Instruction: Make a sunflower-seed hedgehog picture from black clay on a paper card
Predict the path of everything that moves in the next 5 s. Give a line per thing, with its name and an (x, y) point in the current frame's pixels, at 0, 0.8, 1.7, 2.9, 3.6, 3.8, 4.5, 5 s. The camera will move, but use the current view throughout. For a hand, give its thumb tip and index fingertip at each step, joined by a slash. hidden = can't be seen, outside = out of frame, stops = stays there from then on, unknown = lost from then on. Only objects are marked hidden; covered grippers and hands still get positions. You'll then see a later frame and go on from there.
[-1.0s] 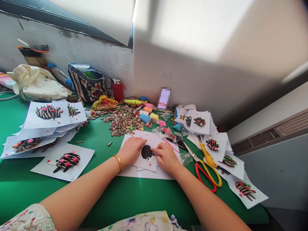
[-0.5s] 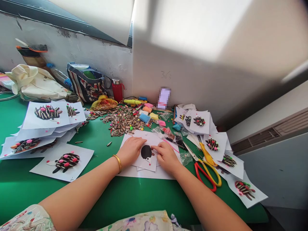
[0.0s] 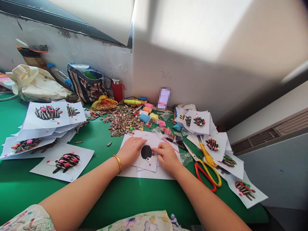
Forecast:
right hand: (160, 153)/(151, 150) (160, 153)/(151, 149) (161, 155)/(151, 153) (160, 158)/(152, 157) (162, 157)/(152, 154) (162, 157)/(152, 155) (161, 155)/(152, 150) (172, 145)/(171, 145)

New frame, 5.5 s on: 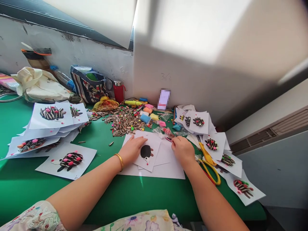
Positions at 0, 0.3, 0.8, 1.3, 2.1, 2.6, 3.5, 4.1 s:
pink clay sculpting tool: (171, 141) (163, 141) (160, 148) (159, 149) (159, 149) (159, 150) (160, 155) (160, 155)
left hand: (138, 145)/(148, 141) (143, 148)/(150, 148) (145, 149)/(152, 149) (145, 148)/(150, 147) stops
right hand: (174, 143)/(172, 144) (166, 143)/(161, 140) (163, 148)/(159, 149) (160, 149)/(158, 151) (160, 149)/(158, 151) (160, 149)/(158, 150) (160, 154)/(158, 156) (160, 153)/(159, 156)

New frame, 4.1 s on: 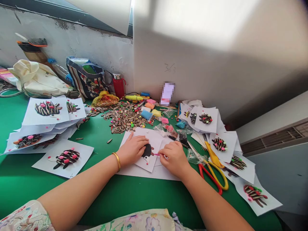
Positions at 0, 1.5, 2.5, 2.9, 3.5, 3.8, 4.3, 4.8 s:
pink clay sculpting tool: (161, 155) (174, 144) hidden hidden hidden hidden hidden hidden
left hand: (144, 147)/(151, 145) (143, 146)/(152, 143) (141, 142)/(146, 135) (145, 143)/(149, 135) (141, 140)/(145, 137) (142, 142)/(146, 139) (145, 144)/(146, 139) (143, 141)/(146, 139)
right hand: (161, 153)/(159, 156) (174, 144)/(170, 141) (164, 150)/(159, 142) (162, 147)/(159, 142) (168, 146)/(166, 148) (168, 147)/(164, 144) (168, 148)/(165, 138) (166, 147)/(163, 138)

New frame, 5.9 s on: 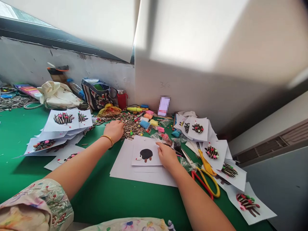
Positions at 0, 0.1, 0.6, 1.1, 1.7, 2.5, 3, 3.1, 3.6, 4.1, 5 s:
handful of sunflower seeds: hidden hidden (122, 125) (114, 123) (113, 132) (127, 138) (128, 138) stops
left hand: (124, 127)/(125, 126) (130, 124)/(130, 120) (129, 121)/(128, 123) (114, 112)/(115, 114) (113, 127)/(113, 126) (127, 133)/(128, 132) (128, 133)/(129, 131) (129, 133)/(129, 131) (128, 133)/(128, 132) (128, 133)/(128, 132) (130, 133)/(133, 131)
right hand: (160, 148)/(156, 143) (159, 148)/(156, 143) (159, 148)/(155, 143) (159, 149)/(155, 144) (158, 150)/(155, 145) (157, 149)/(153, 147) (145, 142)/(142, 142) (142, 139)/(139, 138) (143, 140)/(142, 141) (143, 136)/(143, 137) (156, 143)/(153, 141)

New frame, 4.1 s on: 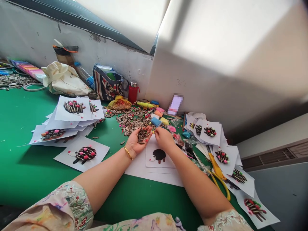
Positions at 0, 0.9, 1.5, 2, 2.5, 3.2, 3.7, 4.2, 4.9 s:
handful of sunflower seeds: (143, 135) (144, 136) (146, 138) (146, 138) (146, 139) (147, 139) stops
single striped sunflower seed: hidden hidden hidden (150, 131) (165, 145) (159, 155) stops
left hand: (142, 129)/(143, 128) (144, 129)/(147, 127) (146, 131)/(148, 129) (146, 131)/(148, 130) (147, 132)/(148, 131) (148, 132)/(149, 131) (148, 133)/(149, 132) (148, 132)/(150, 131) (150, 133)/(152, 133)
right hand: (156, 133)/(156, 134) (170, 142)/(166, 140) (162, 141)/(158, 139) (154, 131)/(152, 132) (166, 146)/(164, 145) (163, 155)/(160, 157) (160, 154)/(158, 157) (160, 154)/(158, 157) (147, 151)/(146, 150)

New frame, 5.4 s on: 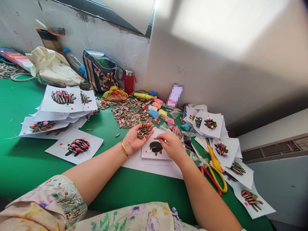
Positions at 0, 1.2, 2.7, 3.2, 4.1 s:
single striped sunflower seed: (156, 139) (152, 145) hidden hidden hidden
left hand: (144, 125)/(145, 124) (144, 125)/(145, 124) (148, 127)/(150, 127) stops
right hand: (160, 138)/(156, 138) (155, 148)/(152, 148) (154, 138)/(153, 135) (155, 135)/(155, 136) (161, 134)/(155, 132)

